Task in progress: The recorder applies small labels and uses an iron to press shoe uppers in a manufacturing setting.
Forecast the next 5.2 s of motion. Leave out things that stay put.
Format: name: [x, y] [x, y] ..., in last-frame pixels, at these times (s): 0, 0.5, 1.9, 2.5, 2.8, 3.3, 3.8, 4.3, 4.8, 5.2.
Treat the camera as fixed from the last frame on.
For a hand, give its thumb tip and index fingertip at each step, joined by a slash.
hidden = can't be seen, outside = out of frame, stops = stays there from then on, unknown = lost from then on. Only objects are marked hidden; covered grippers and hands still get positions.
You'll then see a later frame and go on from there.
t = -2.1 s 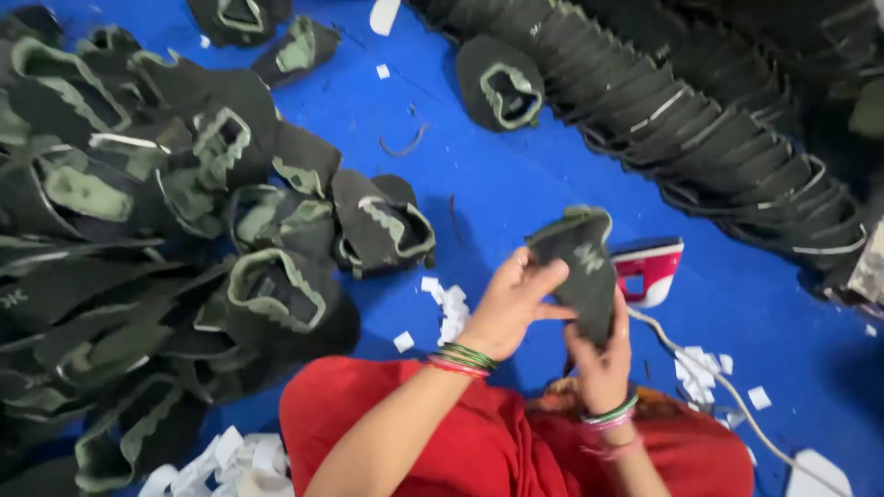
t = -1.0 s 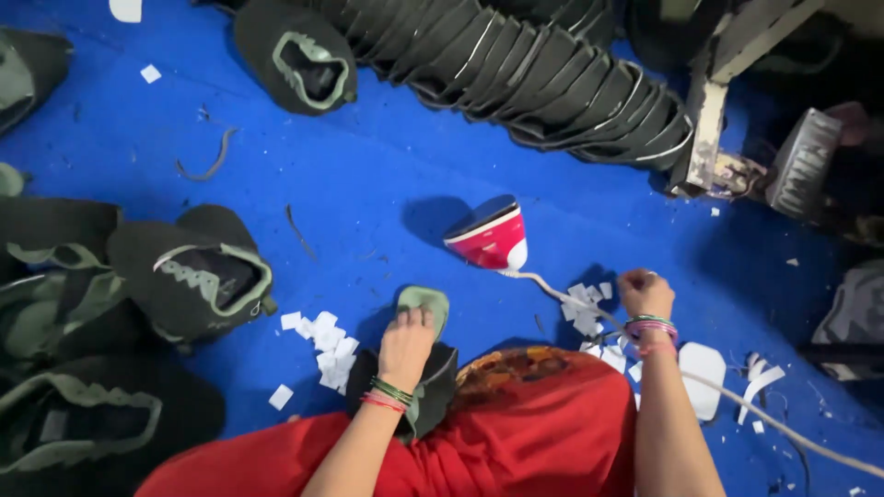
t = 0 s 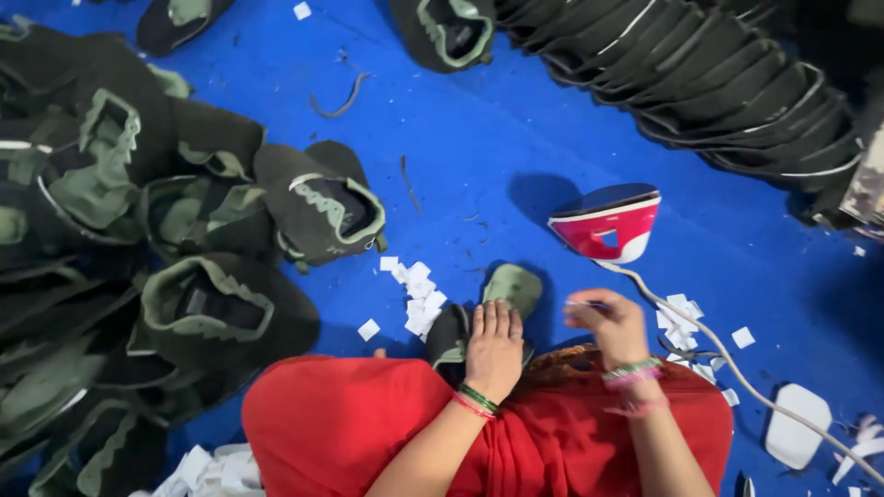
pink and white iron: [608, 225] [608, 225] [608, 225] [608, 225] [608, 225] [608, 225] [608, 225] [585, 234] [586, 280] [585, 280]
small white label: [602, 296] [512, 281] [521, 285] stops
left hand: [519, 339]/[511, 308] [519, 331]/[512, 297] [512, 326]/[513, 291] [518, 329]/[517, 284] [518, 330]/[516, 282] [521, 324]/[514, 296] [523, 333]/[520, 290] [524, 328]/[522, 285] stops
right hand: [577, 306]/[577, 297] [520, 281]/[523, 281] [526, 291]/[525, 283] [529, 292]/[521, 282] [530, 294]/[518, 282] [528, 293]/[516, 282] [548, 292]/[541, 274] [592, 248]/[616, 226] [552, 301]/[574, 270] [556, 303]/[578, 270]

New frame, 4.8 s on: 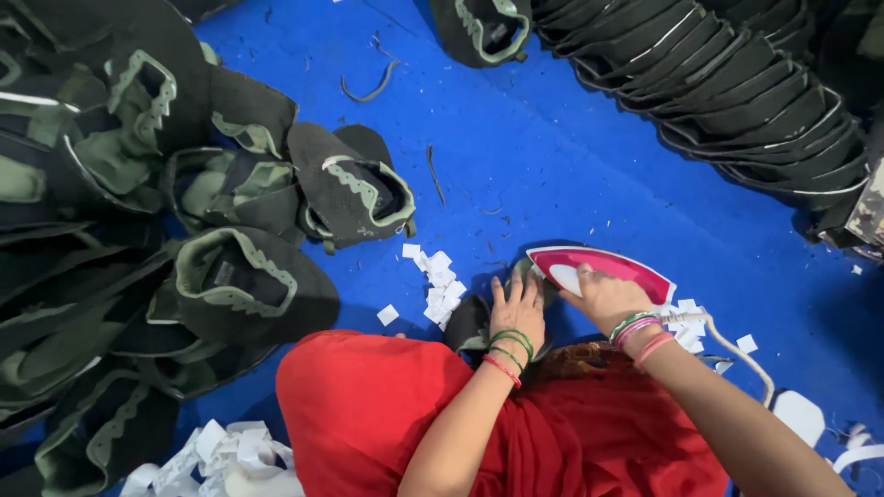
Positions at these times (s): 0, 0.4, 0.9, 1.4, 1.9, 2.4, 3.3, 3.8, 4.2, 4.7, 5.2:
pink and white iron: [601, 276] [601, 276] [609, 265] [594, 283] [563, 268] [562, 267] [652, 210] [661, 233] [647, 215] [672, 214] [672, 214]
black shoe upper with green lining: [500, 320] [500, 322] [497, 326] [495, 322] [493, 327] [496, 327] outside outside outside hidden hidden
black shoe upper with green lining: [482, 28] [482, 28] [482, 28] [482, 28] [482, 28] [482, 28] [482, 28] [482, 28] [550, 60] [583, 276] [576, 316]
small white label: [536, 277] [536, 277] [536, 277] hidden hidden hidden outside outside outside hidden hidden
left hand: [538, 311]/[536, 274] [537, 316]/[535, 281] [525, 352]/[530, 316] [527, 350]/[531, 310] [528, 346]/[530, 311] [532, 346]/[525, 308] [374, 57]/outside [503, 107]/[511, 88] [543, 64]/[529, 43] [552, 177]/[545, 172] [562, 265]/[544, 286]
right hand: [563, 296]/[586, 267] [568, 298]/[591, 267] [569, 277]/[601, 248] [559, 306]/[573, 275] [531, 270]/[553, 247] [534, 266]/[558, 243] [652, 215]/[663, 225] [657, 256]/[681, 246] [645, 231]/[660, 234] [638, 316]/[616, 295] [597, 308]/[612, 282]

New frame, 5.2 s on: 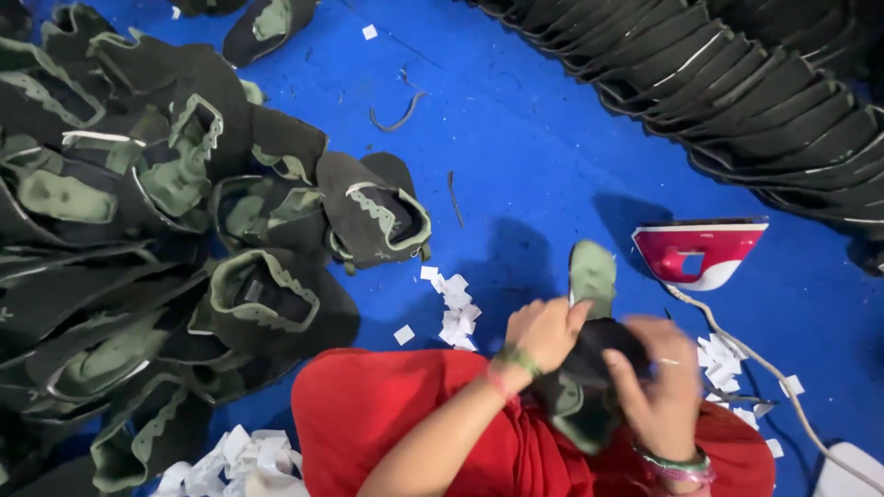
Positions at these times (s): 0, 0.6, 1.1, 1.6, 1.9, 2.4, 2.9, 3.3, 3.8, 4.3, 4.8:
pink and white iron: [698, 253] [698, 253] [698, 253] [698, 253] [698, 253] [699, 235] [620, 292] [613, 283] [618, 277] [596, 273] [637, 312]
black shoe upper with green lining: [591, 356] [546, 337] [545, 348] [546, 349] [544, 350] [549, 351] [537, 355] [541, 340] [547, 340] [546, 347] [414, 54]
small white label: hidden hidden [559, 290] [568, 282] [566, 283] [568, 284] hidden hidden hidden hidden [400, 1]
left hand: [584, 299]/[565, 318] [435, 278]/[437, 274] [549, 278]/[551, 273] [560, 281]/[558, 274] [550, 320]/[562, 286] [546, 307]/[563, 281] [571, 338]/[564, 312] [583, 375]/[573, 329] [588, 378]/[578, 332] [590, 386]/[578, 339] [454, 133]/[452, 122]
right hand: [611, 351]/[630, 324] [550, 350]/[532, 321] [538, 340]/[570, 298] [536, 344]/[573, 288] [547, 347]/[570, 289] [684, 264]/[702, 250] [578, 296]/[612, 272] [572, 291]/[604, 265] [583, 277]/[614, 258] [566, 267]/[598, 254] [639, 323]/[650, 321]

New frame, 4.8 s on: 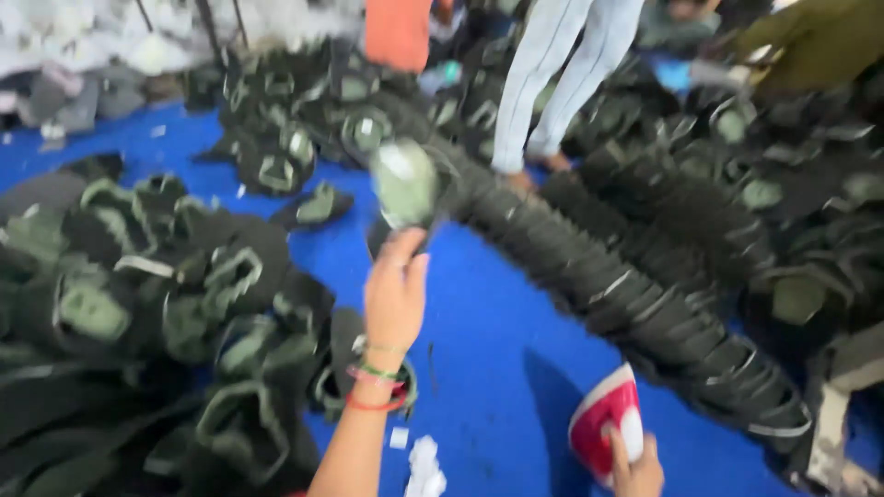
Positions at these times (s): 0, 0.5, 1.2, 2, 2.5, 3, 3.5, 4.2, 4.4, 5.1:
pink and white iron: [608, 425] [637, 377] [645, 357] [645, 357] [645, 357] [645, 357] [645, 357] [621, 374] [618, 395] [595, 397]
black shoe upper with green lining: [352, 366] [391, 300] [547, 405] [506, 471] [512, 439] [508, 449] [510, 459] [520, 466] [521, 455] [520, 475]
small white label: hidden hidden hidden hidden [699, 453] [562, 394] [563, 394] [581, 388] stops
left hand: [434, 260]/[433, 250] [413, 329]/[410, 312] [484, 328]/[480, 313] [530, 431]/[541, 408] [535, 446]/[537, 410] [540, 452]/[538, 417] [550, 448]/[541, 406] [557, 458]/[550, 410] [563, 448]/[556, 398] outside/[560, 448]
right hand: [612, 437]/[622, 434] [636, 395]/[654, 397] [593, 426]/[561, 413] [707, 474]/[701, 456] [683, 457]/[681, 446] [555, 401]/[555, 396] [555, 405]/[560, 399] [616, 390]/[640, 380] [578, 407]/[611, 391] [553, 409]/[582, 388]

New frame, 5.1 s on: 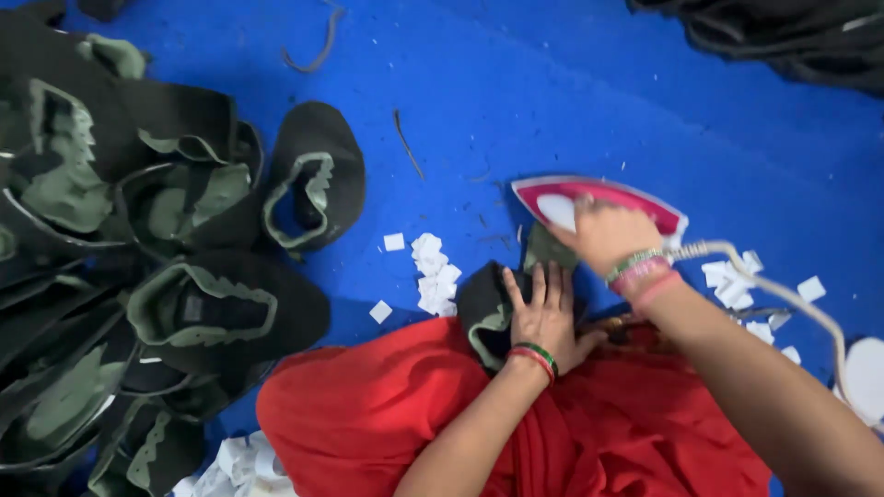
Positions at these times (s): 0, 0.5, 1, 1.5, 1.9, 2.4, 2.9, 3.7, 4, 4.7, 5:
pink and white iron: [599, 211] [590, 199] [628, 127] [713, 174] [715, 182] [715, 182] [715, 182] [715, 182] [715, 182] [715, 182] [730, 177]
black shoe upper with green lining: [314, 177] [314, 177] [314, 177] [284, 180] [509, 308] [562, 282] [525, 281] [543, 296] [546, 302] [543, 302] [551, 298]
small white label: hidden hidden hidden hidden hidden hidden hidden [565, 239] [579, 231] [579, 231] [581, 224]
left hand: [601, 339]/[562, 268] [591, 350]/[557, 281] [511, 239]/[500, 238] [309, 253]/[290, 183] [450, 206]/[477, 210] [570, 307]/[542, 269] [415, 221]/[408, 228] [557, 230]/[557, 225] [569, 224]/[566, 222] [548, 259]/[566, 232] [548, 255]/[570, 225]
right hand: [550, 232]/[585, 200] [548, 215]/[586, 191] [615, 145]/[661, 147] [698, 209]/[709, 197] [696, 272]/[680, 244] [634, 269]/[600, 251] [544, 325]/[519, 291] [541, 296]/[580, 241] [541, 302]/[587, 235] [571, 281]/[616, 239] [707, 204]/[749, 190]

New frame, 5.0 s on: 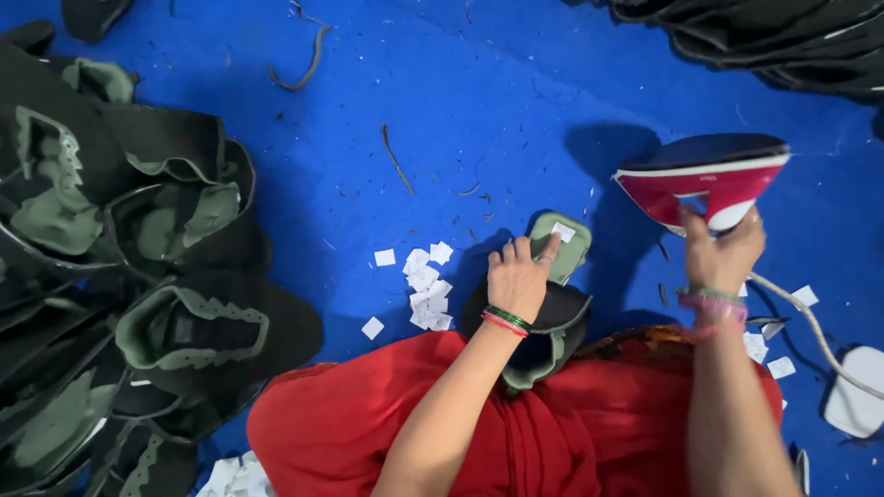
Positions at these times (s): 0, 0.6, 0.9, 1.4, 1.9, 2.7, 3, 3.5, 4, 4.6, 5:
pink and white iron: [702, 182] [634, 223] [630, 221] [648, 251] [596, 193] [684, 200] [683, 192] stops
black shoe upper with green lining: [539, 304] [534, 281] [539, 287] [536, 288] [537, 290] hidden hidden hidden hidden hidden hidden
black shoe upper with green lining: [171, 146] [171, 146] [171, 146] [171, 146] [171, 146] [173, 180] [317, 95] [565, 284] [523, 306] [514, 292] [531, 298]
small white label: hidden hidden hidden hidden hidden hidden hidden hidden [433, 265] [449, 238] [543, 222]
left hand: [534, 261]/[555, 232] [595, 291]/[578, 260] [586, 327]/[576, 278] [588, 322]/[577, 271] [581, 326]/[571, 272] [203, 160]/[187, 127] [339, 153]/[317, 135] [536, 276]/[503, 213] [522, 253]/[500, 254] [446, 232]/[438, 222] [539, 211]/[542, 211]
right hand: [684, 210]/[722, 197] [579, 229]/[619, 202] [581, 238]/[625, 203] [605, 268]/[631, 225] [552, 196]/[584, 163] [698, 222]/[714, 221] [680, 263]/[712, 258] [621, 273]/[590, 261] [525, 353]/[515, 310] [512, 312]/[510, 281] [536, 298]/[557, 233]

